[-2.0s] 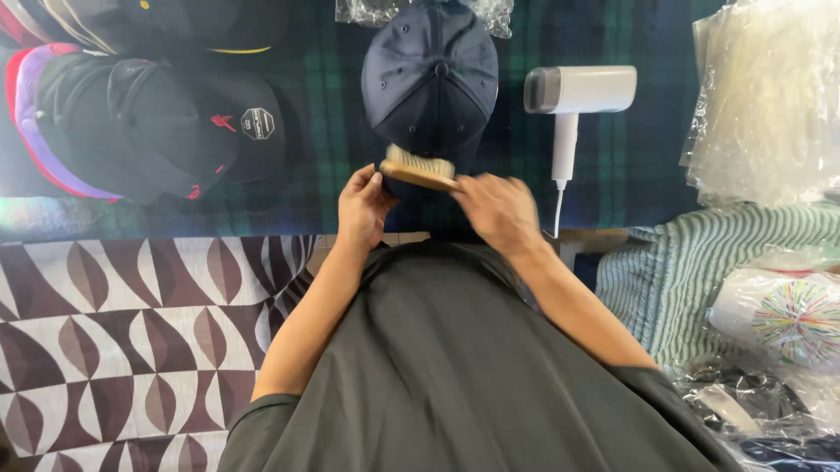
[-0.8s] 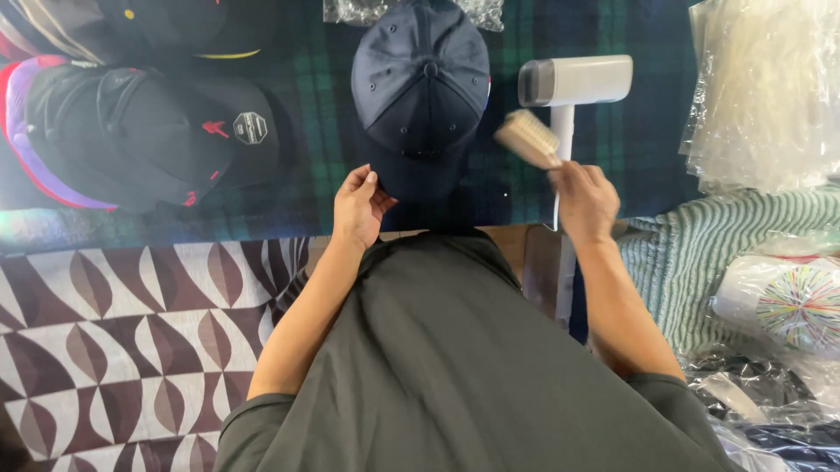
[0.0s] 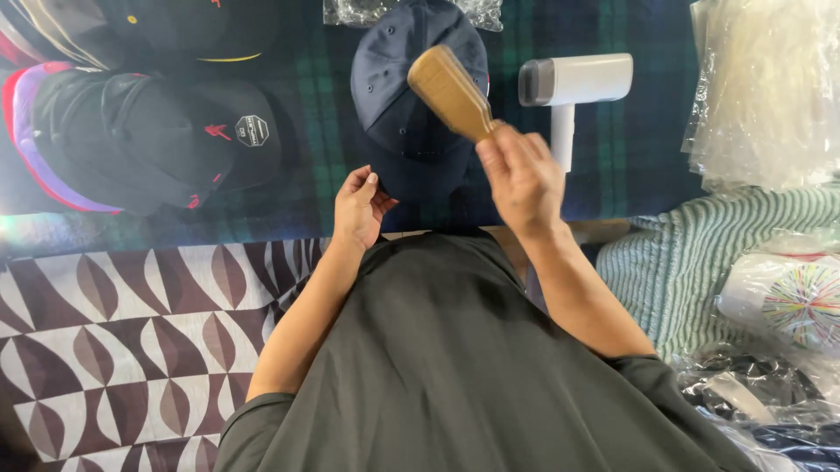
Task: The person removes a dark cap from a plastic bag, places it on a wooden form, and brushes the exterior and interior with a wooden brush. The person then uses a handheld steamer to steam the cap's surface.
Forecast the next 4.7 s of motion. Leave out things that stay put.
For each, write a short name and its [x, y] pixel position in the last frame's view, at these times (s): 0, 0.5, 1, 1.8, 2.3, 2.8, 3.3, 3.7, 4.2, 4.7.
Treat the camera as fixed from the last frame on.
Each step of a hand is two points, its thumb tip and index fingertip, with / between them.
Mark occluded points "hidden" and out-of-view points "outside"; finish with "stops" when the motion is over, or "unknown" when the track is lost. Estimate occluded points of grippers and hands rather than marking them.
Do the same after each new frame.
wooden brush: [453, 96] [392, 156] [518, 157] [522, 102] [459, 124] [519, 104] [374, 216] [409, 178] [480, 166] [458, 179]
left hand: [371, 178]/[372, 171] [373, 180]/[371, 180] [372, 178]/[373, 174] [370, 178]/[371, 174] [369, 181]/[370, 175] [371, 178]/[372, 173] [329, 188]/[370, 188] [345, 178]/[372, 183] [374, 182]/[379, 181] [371, 181]/[377, 182]
right hand: [478, 159]/[484, 149] [435, 193]/[432, 178] [532, 187]/[538, 182] [531, 147]/[533, 144] [512, 140]/[512, 144] [534, 154]/[530, 158] [419, 221]/[401, 207] [448, 213]/[443, 196] [493, 203]/[498, 182] [478, 214]/[488, 193]

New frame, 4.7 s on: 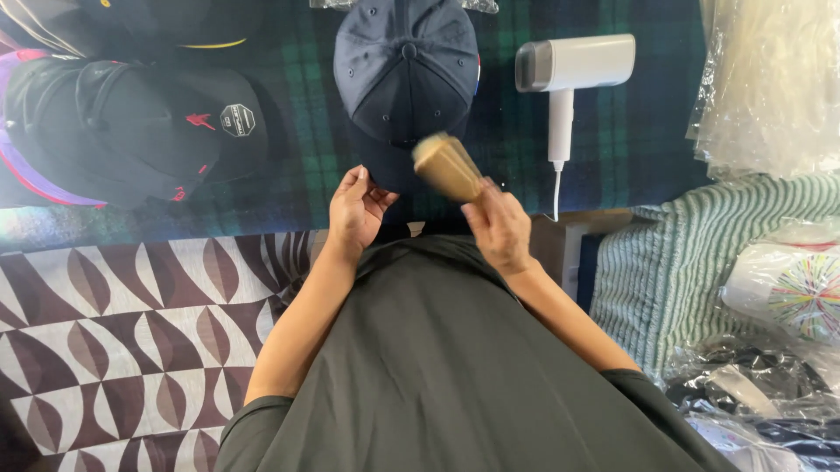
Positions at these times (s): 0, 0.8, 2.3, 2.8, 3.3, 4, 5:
wooden brush: [449, 169] [490, 119] [358, 159] [340, 146] [315, 88] [326, 83] [390, 37]
left hand: [361, 173]/[367, 174] [362, 173]/[367, 171] [369, 198]/[376, 173] [335, 165]/[343, 157] [301, 121]/[320, 126] [321, 116]/[324, 105] [355, 67]/[342, 37]
right hand: [470, 205]/[480, 184] [467, 173]/[470, 162] [390, 214]/[399, 180] [475, 170]/[481, 154] [471, 111]/[477, 90] [465, 124]/[477, 102] [470, 117]/[478, 93]

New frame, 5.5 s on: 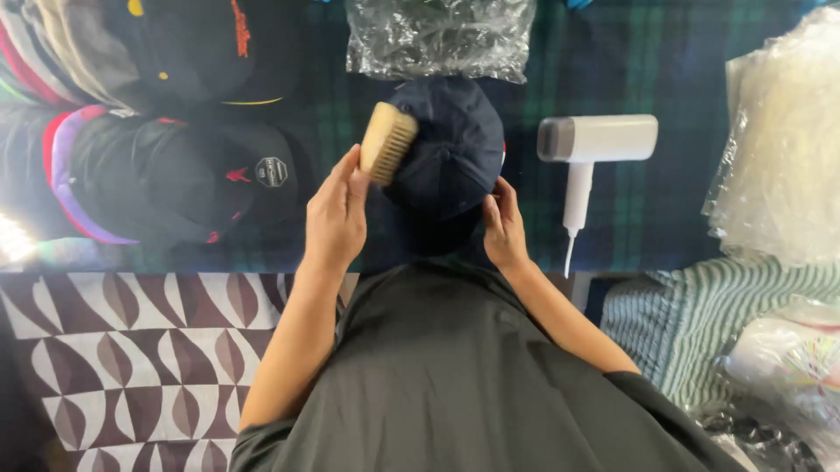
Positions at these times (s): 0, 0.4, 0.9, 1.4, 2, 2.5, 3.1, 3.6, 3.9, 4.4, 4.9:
wooden brush: [386, 144] [361, 174] [346, 187] [399, 199] [516, 75] [507, 155] [521, 203] [396, 273] [410, 251] [504, 230] [435, 239]
left hand: [360, 181]/[356, 153] [350, 202]/[357, 182] [343, 215]/[344, 203] [413, 256]/[410, 252] [393, 231]/[387, 219] [389, 227]/[384, 215] [389, 227]/[386, 224] [339, 216]/[387, 227] [344, 202]/[386, 222] [383, 216]/[389, 224] [383, 218]/[390, 223]
right hand: [487, 200]/[491, 178] [489, 200]/[490, 181] [476, 218]/[488, 208] [428, 259]/[418, 219] [532, 105]/[520, 70] [536, 204]/[537, 171] [536, 239]/[543, 218] [424, 287]/[428, 268] [439, 287]/[440, 268] [532, 251]/[529, 237] [489, 246]/[491, 222]

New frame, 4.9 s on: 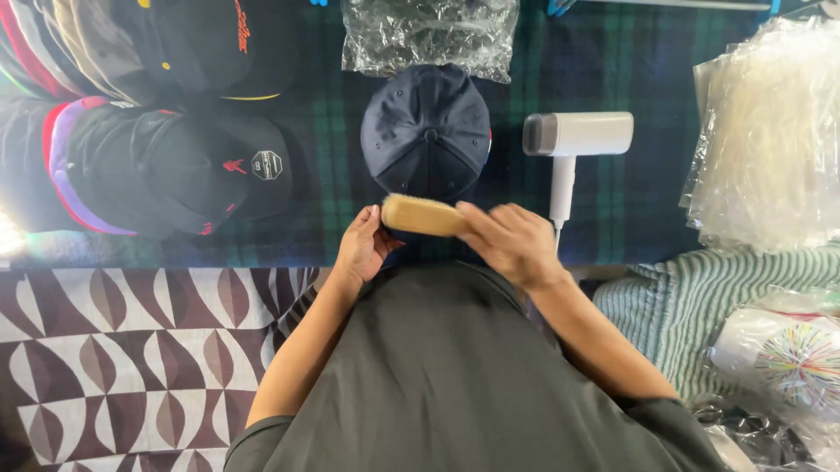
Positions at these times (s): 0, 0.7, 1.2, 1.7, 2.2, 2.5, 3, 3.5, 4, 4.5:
wooden brush: [423, 216] [503, 145] [487, 43] [464, 25] [458, 18] [464, 58] [444, 63] [502, 110] [465, 74] [509, 113]
left hand: [374, 208]/[381, 214] [373, 207]/[379, 211] [374, 72]/[382, 68] [397, 74]/[398, 81] [395, 74]/[395, 83] [410, 62]/[423, 59] [410, 70]/[419, 74] [403, 64]/[417, 69] stops
right hand: [475, 223]/[476, 198] [513, 167]/[506, 166] [509, 68]/[516, 85] [465, 83]/[465, 82] [459, 82]/[464, 77] [510, 80]/[499, 62] [496, 93]/[484, 84] [528, 125]/[522, 122] [505, 96]/[496, 98] [526, 147]/[523, 136]

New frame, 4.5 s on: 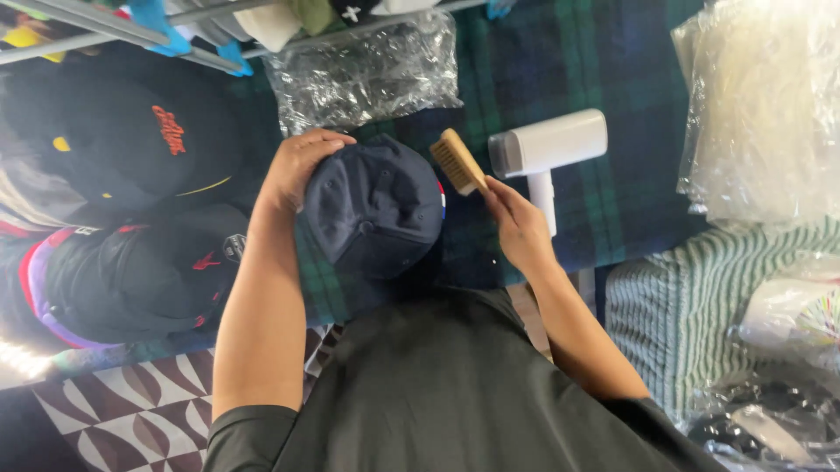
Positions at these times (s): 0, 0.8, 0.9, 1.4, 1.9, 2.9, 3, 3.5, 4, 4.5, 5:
wooden brush: [459, 163] [269, 244] [231, 219] [287, 160] [297, 216] [325, 150] [338, 140] [259, 219] [339, 213] [441, 133] [451, 183]
left hand: [340, 139]/[351, 137] [336, 270]/[334, 239] [291, 247]/[273, 226] [286, 189]/[278, 154] [289, 254]/[266, 223] [293, 174]/[296, 146] [305, 164]/[313, 146] [324, 240]/[313, 221] [350, 263]/[310, 240] [377, 266]/[339, 239] [337, 266]/[308, 245]
right hand: [483, 197]/[480, 181] [354, 278]/[348, 262] [348, 276]/[336, 251] [412, 171]/[409, 149] [427, 168]/[413, 145] [428, 167]/[411, 149] [429, 165]/[414, 146] [341, 294]/[341, 244] [401, 231]/[383, 193] [481, 167]/[467, 148] [483, 237]/[481, 207]

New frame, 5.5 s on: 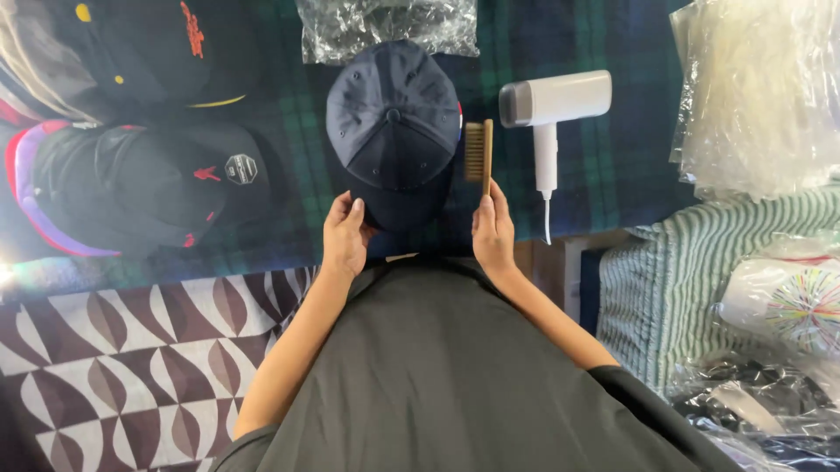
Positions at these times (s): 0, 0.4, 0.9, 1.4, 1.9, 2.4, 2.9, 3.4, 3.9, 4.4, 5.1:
wooden brush: [480, 155] [441, 189] [525, 152] [502, 187] [403, 227] [520, 156] [456, 182] [487, 106] [478, 67] [419, 70] [335, 86]
left hand: [360, 199]/[360, 192] [362, 197]/[363, 189] [361, 199]/[364, 192] [357, 201]/[360, 198] [314, 196]/[353, 205] [358, 202]/[361, 202] [358, 202]/[363, 202] [363, 223]/[365, 212] [361, 196]/[349, 178] [365, 200]/[358, 186] [349, 138]/[324, 98]
right hand: [486, 199]/[484, 182] [472, 215]/[478, 199] [508, 198]/[516, 192] [516, 225]/[519, 212] [440, 248]/[444, 240] [519, 202]/[527, 201] [475, 206]/[469, 204] [503, 161]/[499, 150] [492, 120]/[494, 111] [464, 98]/[469, 93] [386, 194]/[385, 156]

